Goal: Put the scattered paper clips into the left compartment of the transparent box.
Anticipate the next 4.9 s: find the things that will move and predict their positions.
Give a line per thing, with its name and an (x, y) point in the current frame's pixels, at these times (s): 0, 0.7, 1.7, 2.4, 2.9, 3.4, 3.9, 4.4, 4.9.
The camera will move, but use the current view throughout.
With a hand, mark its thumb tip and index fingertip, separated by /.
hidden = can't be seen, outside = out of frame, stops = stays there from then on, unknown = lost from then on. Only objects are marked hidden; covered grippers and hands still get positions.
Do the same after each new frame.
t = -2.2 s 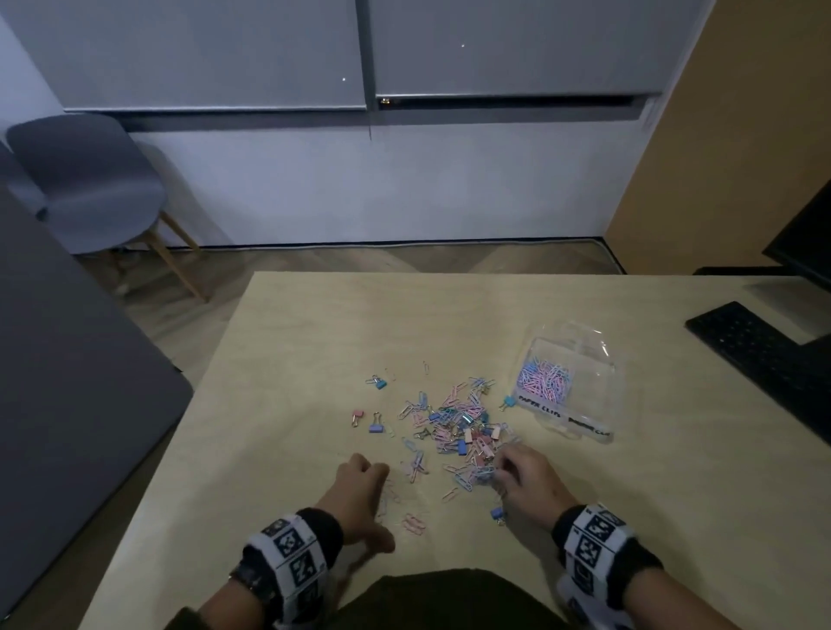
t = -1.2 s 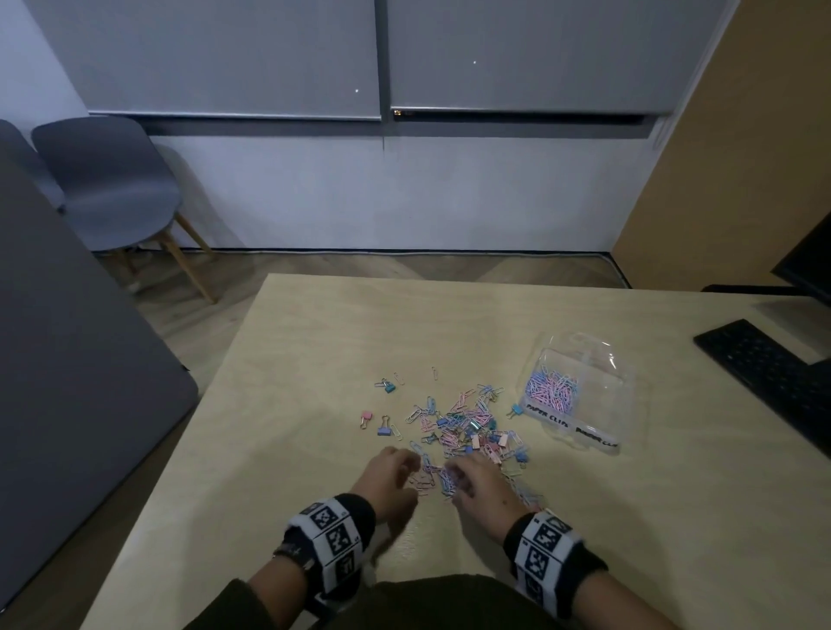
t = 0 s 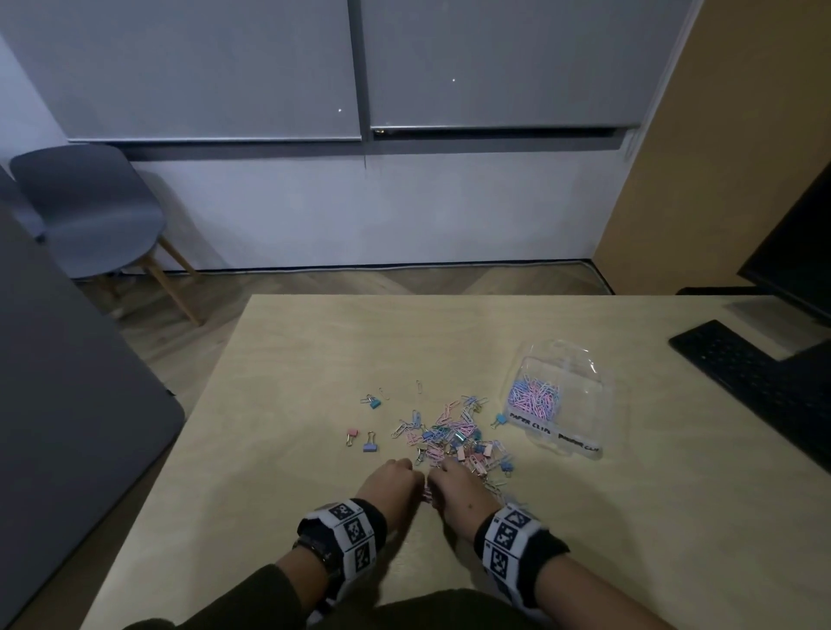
yellow binder clip: hidden hidden hidden hidden (411, 470) (386, 464) (360, 459) stops
left hand: (415, 484)/(417, 479) (440, 441)/(437, 441) (435, 421)/(439, 412) (434, 466)/(425, 463) (414, 477)/(416, 452) (380, 460)/(375, 460) (433, 486)/(443, 457) (426, 477)/(439, 424) (423, 483)/(430, 465)
right hand: (436, 486)/(429, 481) (496, 445)/(501, 444) (510, 454)/(499, 452) (472, 463)/(467, 466) (465, 470)/(462, 462) (453, 471)/(458, 457) (487, 468)/(486, 463) (450, 470)/(450, 456) (476, 457)/(472, 458)

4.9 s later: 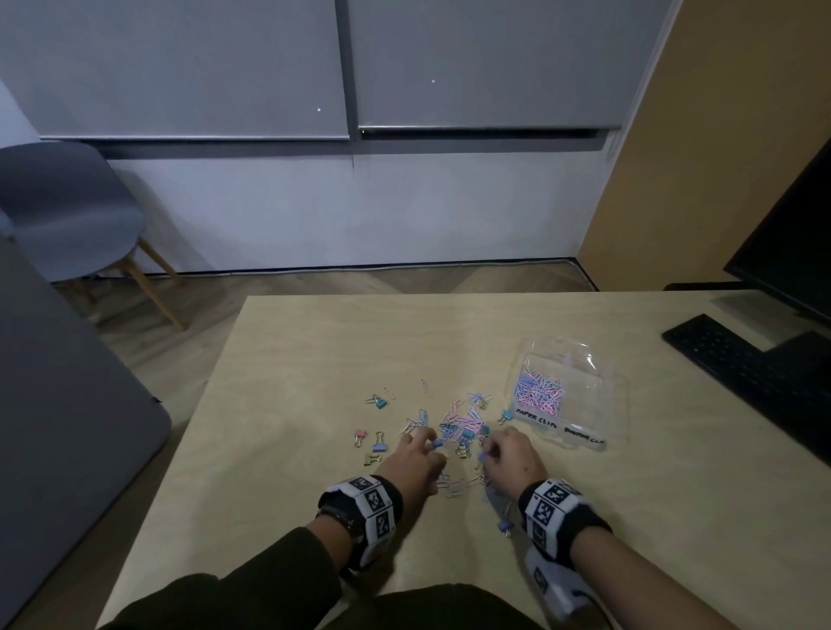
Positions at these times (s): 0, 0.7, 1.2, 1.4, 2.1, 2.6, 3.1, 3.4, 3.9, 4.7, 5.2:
bunch of paper clips: hidden hidden hidden (428, 496) (394, 484) (460, 434) (536, 381) hidden hidden hidden hidden
bunch of paper clips: hidden hidden hidden (449, 484) (441, 482) (519, 411) (554, 376) hidden hidden hidden hidden
left hand: (435, 481)/(441, 463) (428, 516)/(434, 463) (418, 495)/(424, 488) (418, 490)/(424, 487) (396, 482)/(396, 472) (460, 438)/(459, 431) (535, 381)/(539, 387) (468, 400)/(473, 393) (412, 477)/(426, 429) (424, 436)/(429, 430) (417, 437)/(417, 382)
right hand: (486, 453)/(483, 454) (456, 488)/(450, 469) (450, 496)/(451, 446) (432, 510)/(445, 461) (444, 472)/(443, 477) (520, 413)/(513, 417) (557, 369)/(550, 380) (535, 387)/(524, 385) (449, 445)/(440, 432) (459, 422)/(448, 402) (460, 428)/(447, 423)

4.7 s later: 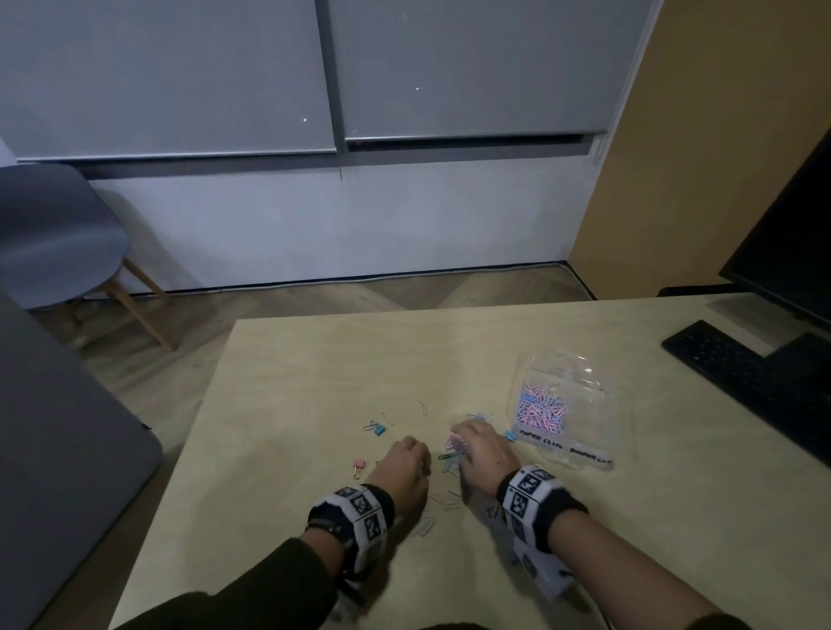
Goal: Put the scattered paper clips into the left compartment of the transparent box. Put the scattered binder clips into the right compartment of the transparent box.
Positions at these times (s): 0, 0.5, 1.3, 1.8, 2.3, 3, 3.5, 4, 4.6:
teal binder clip: (377, 427) (377, 427) (379, 430) (366, 437) (352, 444) stops
bunch of paper clips: hidden hidden hidden hidden hidden hidden (451, 523) (461, 509) (404, 473)
left hand: (426, 465)/(431, 458) (419, 464)/(416, 405) (373, 440)/(376, 416) (397, 432)/(400, 430) (341, 433)/(352, 431) (405, 535)/(417, 487) (430, 514)/(444, 470) (455, 527)/(457, 488) (409, 468)/(400, 456)
right hand: (461, 448)/(450, 426) (463, 455)/(449, 449) (415, 483)/(402, 465) (434, 423)/(426, 401) (424, 449)/(414, 443) (436, 517)/(428, 513) (473, 515)/(460, 495) (491, 502)/(477, 478) (423, 551)/(426, 475)

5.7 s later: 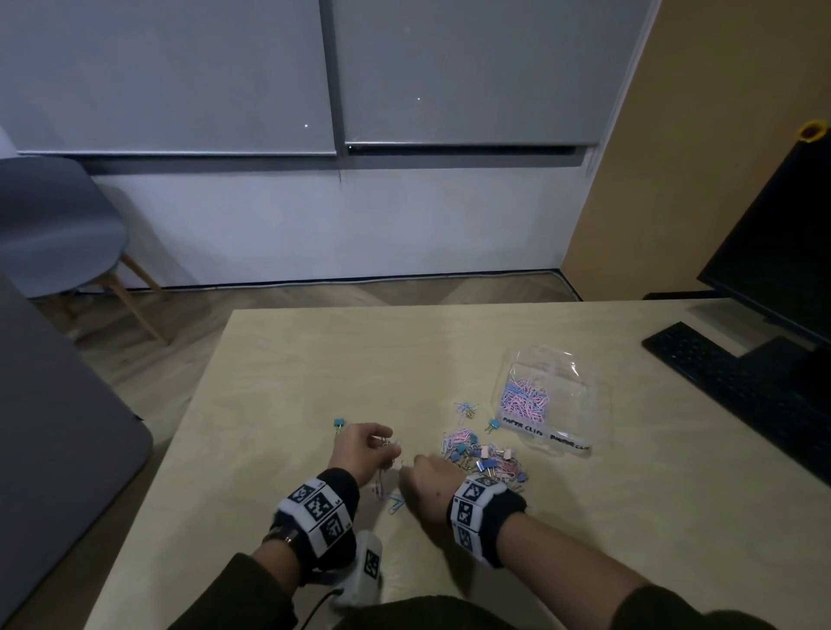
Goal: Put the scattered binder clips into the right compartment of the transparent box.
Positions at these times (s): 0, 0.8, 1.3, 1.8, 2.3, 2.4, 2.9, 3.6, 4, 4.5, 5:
blue binder clip: hidden hidden hidden hidden hidden hidden hidden (489, 463) (478, 441) (455, 437) (406, 425)
blue binder clip: hidden hidden hidden hidden hidden hidden hidden hidden hidden (407, 445) (378, 435)
bunch of paper clips: (391, 446) (482, 399) (510, 388) hidden hidden hidden hidden hidden hidden hidden hidden
left hand: (397, 446)/(388, 433) (486, 402)/(476, 395) (506, 378)/(513, 384) (383, 495)/(383, 480) (441, 463)/(447, 444) (451, 457)/(452, 437) (462, 465)/(465, 451) (404, 431)/(404, 430) (460, 470)/(459, 460) (407, 439)/(404, 436) (401, 467)/(406, 453)
right hand: (426, 507)/(412, 477) (526, 386)/(528, 377) (540, 379)/(525, 377) (487, 475)/(478, 459) (467, 468)/(456, 448) (475, 466)/(465, 446) (478, 476)/(476, 447) (497, 467)/(490, 463) (478, 447)/(474, 442) (458, 443)/(457, 436) (479, 460)/(469, 448)

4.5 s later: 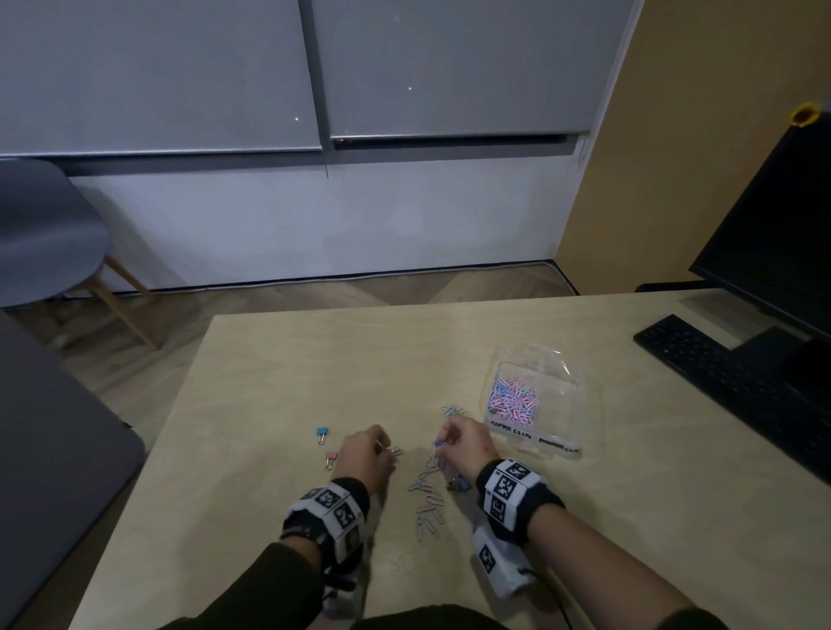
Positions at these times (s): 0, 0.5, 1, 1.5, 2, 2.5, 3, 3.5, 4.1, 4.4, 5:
blue binder clip: (441, 443) (391, 432) stops
blue binder clip: (392, 453) (361, 443) stops
left hand: (391, 447)/(389, 444) (385, 476)/(391, 461) (450, 476)/(449, 454) (461, 489)/(459, 478) (421, 446)/(423, 445) (468, 506)/(468, 472) (468, 504)/(470, 494) (403, 462)/(404, 458) (418, 461)/(414, 451) (398, 452)/(398, 450) (412, 479)/(417, 462)
right hand: (444, 450)/(442, 443) (466, 467)/(456, 454) (467, 449)/(456, 427) (463, 449)/(462, 445) (508, 456)/(502, 448) (481, 473)/(471, 475) (492, 458)/(484, 455) (462, 435)/(447, 418) (470, 440)/(460, 424) (440, 443)/(432, 434) (458, 460)/(435, 459)

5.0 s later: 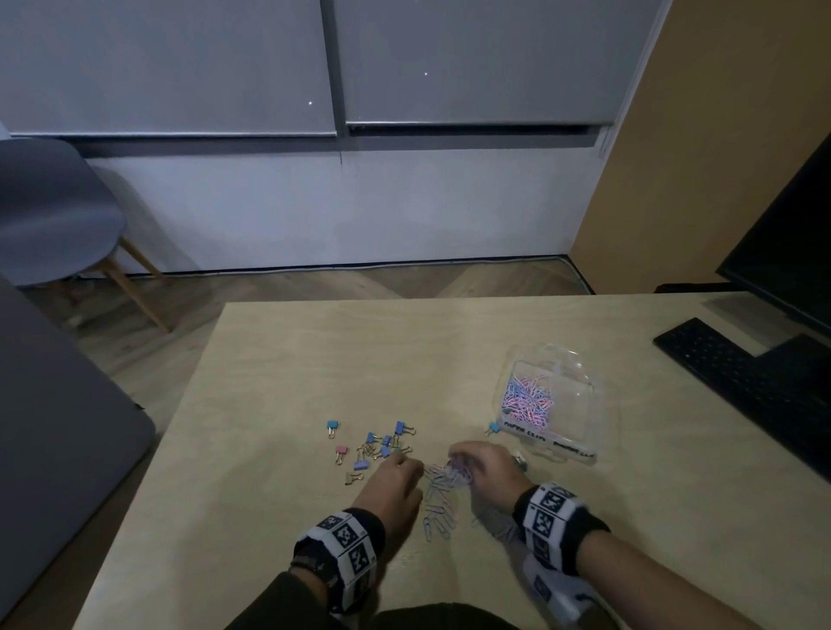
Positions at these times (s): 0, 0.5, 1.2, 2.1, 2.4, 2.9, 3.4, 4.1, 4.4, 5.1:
bunch of paper clips: (440, 494) (454, 487) (405, 461) (461, 429) (524, 390) hidden hidden hidden hidden hidden
pink binder clip: hidden hidden hidden hidden hidden hidden hidden (507, 499) (537, 485) (575, 478)
left hand: (423, 478)/(428, 460) (438, 494)/(450, 464) (406, 467)/(408, 458) (459, 431)/(458, 427) (524, 390)/(526, 400) (484, 436)/(485, 418) (476, 495)/(485, 466) (477, 472)/(485, 471) (515, 486)/(521, 480) (501, 495)/(507, 489)
right hand: (470, 461)/(447, 458) (469, 484)/(440, 470) (414, 534)/(431, 473) (484, 460)/(469, 463) (538, 383)/(531, 391) (536, 434)/(531, 430) (513, 500)/(516, 477) (524, 496)/(529, 499) (546, 488)/(539, 488) (575, 493)/(564, 484)

